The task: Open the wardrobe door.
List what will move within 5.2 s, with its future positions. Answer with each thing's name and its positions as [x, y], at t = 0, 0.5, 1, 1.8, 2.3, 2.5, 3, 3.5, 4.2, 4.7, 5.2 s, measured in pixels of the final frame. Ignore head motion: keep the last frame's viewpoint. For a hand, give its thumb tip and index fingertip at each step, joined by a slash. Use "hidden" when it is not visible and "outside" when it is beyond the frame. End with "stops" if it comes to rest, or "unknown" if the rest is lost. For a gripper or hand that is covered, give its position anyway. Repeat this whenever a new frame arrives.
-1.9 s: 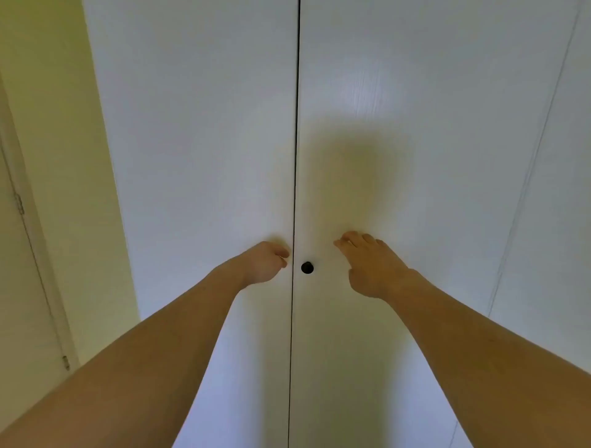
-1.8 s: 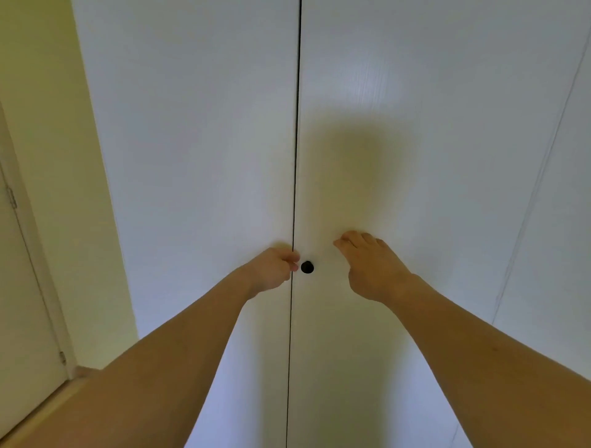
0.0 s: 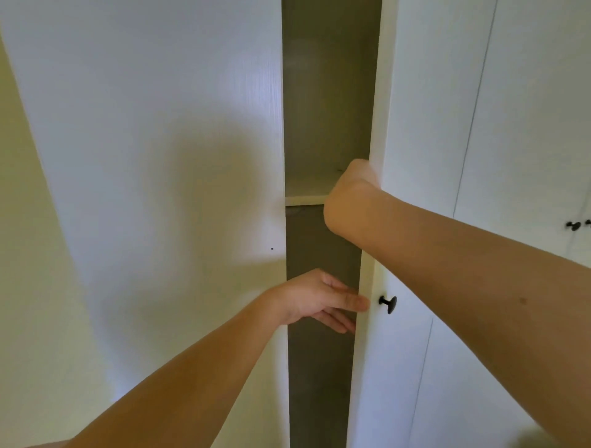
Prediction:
white wardrobe door with black knob: [411, 226] [437, 240] [497, 247] outside [491, 218] [491, 218] hidden hidden hidden hidden hidden
white wardrobe door without knob: [171, 217] [171, 217] [171, 217] [171, 217] [171, 217] [171, 217] [207, 248] [198, 280] [13, 370] outside outside
left hand: [366, 302]/[367, 304] [416, 324]/[426, 326] [493, 326]/[464, 311] [578, 304]/[484, 265] [347, 309]/[339, 286] [291, 289]/[290, 274] [283, 298]/[279, 290] [271, 370]/[265, 349] outside outside unknown

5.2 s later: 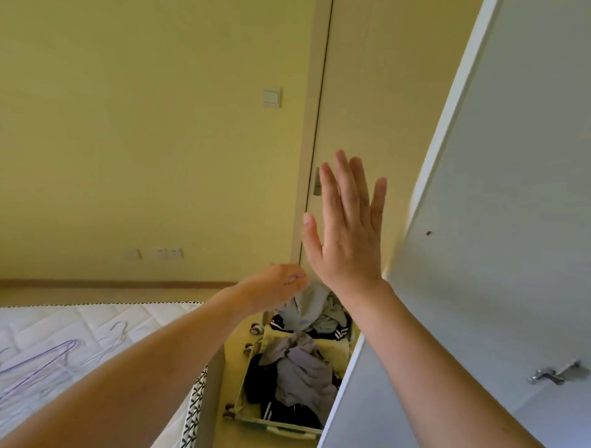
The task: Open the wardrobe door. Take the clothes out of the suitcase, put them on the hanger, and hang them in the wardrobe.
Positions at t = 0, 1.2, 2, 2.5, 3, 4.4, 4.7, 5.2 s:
gray-purple T-shirt: [300, 374] [300, 374] [300, 374] [303, 382] [304, 352] [197, 314] [178, 326] [156, 367]
left hand: [309, 279]/[310, 278] [261, 340]/[262, 334] [266, 347]/[268, 345] [296, 353]/[298, 349] [304, 312]/[306, 322] [147, 306]/[156, 297] [120, 328]/[134, 307] [116, 323]/[122, 322]
right hand: [312, 206]/[331, 160] [274, 347]/[285, 335] [290, 374]/[298, 362] [310, 394]/[319, 384] [303, 366]/[310, 366] [200, 298]/[189, 297] [169, 299]/[162, 293] [119, 339]/[136, 335]

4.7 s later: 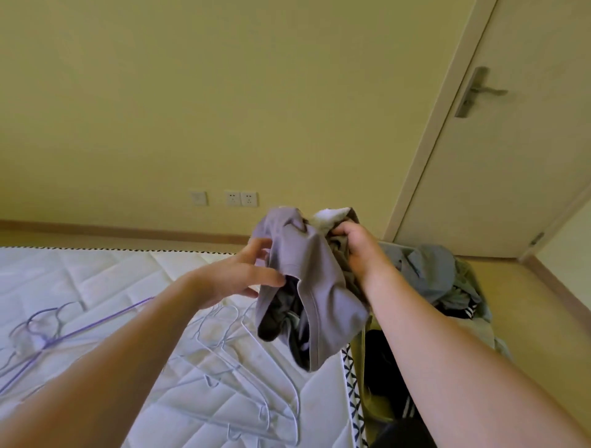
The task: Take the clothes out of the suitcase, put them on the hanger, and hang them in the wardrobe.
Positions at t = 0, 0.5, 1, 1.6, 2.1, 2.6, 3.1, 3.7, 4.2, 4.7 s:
gray-purple T-shirt: [309, 286] [268, 348] [275, 321] [301, 279] [280, 328] [288, 322] [311, 298] [370, 273] [421, 272] [424, 263]
white wire hanger: [226, 365] [226, 365] [226, 365] [226, 365] [226, 365] [201, 353] [220, 225] [341, 183] [429, 154] [494, 186]
left hand: [283, 282]/[285, 247] [241, 274]/[248, 274] [221, 324]/[225, 326] [240, 362]/[236, 322] [223, 330]/[208, 312] [202, 296]/[204, 299] [239, 160]/[235, 172] [314, 179]/[326, 146] [343, 235]/[333, 233] [331, 150]/[341, 138]
right hand: [336, 237]/[328, 225] [262, 303]/[276, 296] [333, 292]/[337, 279] [333, 243]/[351, 233] [312, 286]/[310, 296] [333, 263]/[339, 278] [350, 211]/[353, 232] [403, 157]/[403, 181] [510, 150]/[500, 180] [570, 177]/[558, 202]

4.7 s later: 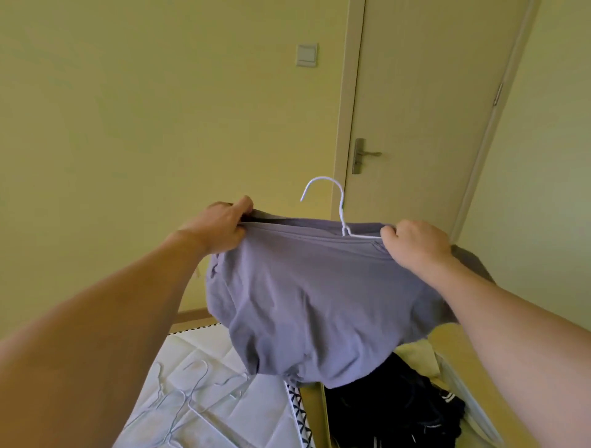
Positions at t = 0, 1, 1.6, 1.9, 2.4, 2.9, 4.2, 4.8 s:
gray-purple T-shirt: [328, 300] [497, 263] hidden hidden hidden hidden outside outside
white wire hanger: [345, 236] outside hidden hidden hidden hidden outside outside
left hand: [238, 225]/[245, 214] [488, 72]/[475, 59] unknown
right hand: [395, 220]/[399, 236] [587, 73]/outside unknown

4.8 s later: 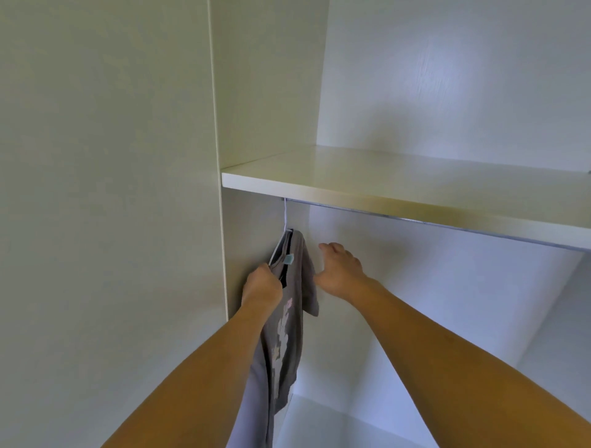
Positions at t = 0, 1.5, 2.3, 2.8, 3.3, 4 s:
gray-purple T-shirt: [277, 333] [270, 362] hidden hidden hidden hidden
white wire hanger: [281, 242] [273, 268] hidden hidden hidden hidden
left hand: [268, 278]/[267, 276] outside outside outside outside outside
right hand: [316, 275]/[321, 245] outside outside outside outside outside

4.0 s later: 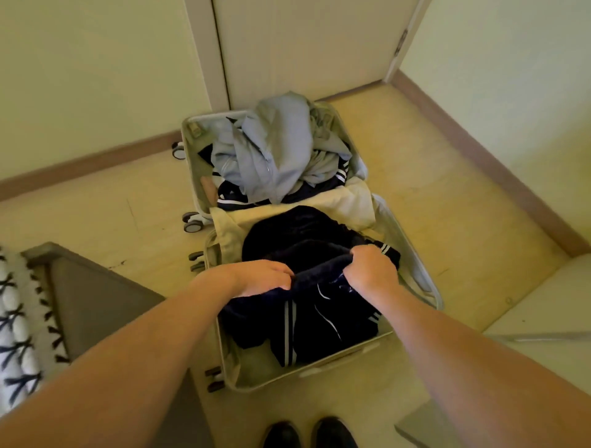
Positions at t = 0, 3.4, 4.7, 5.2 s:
navy velvet garment with white piping: [300, 277] hidden hidden outside

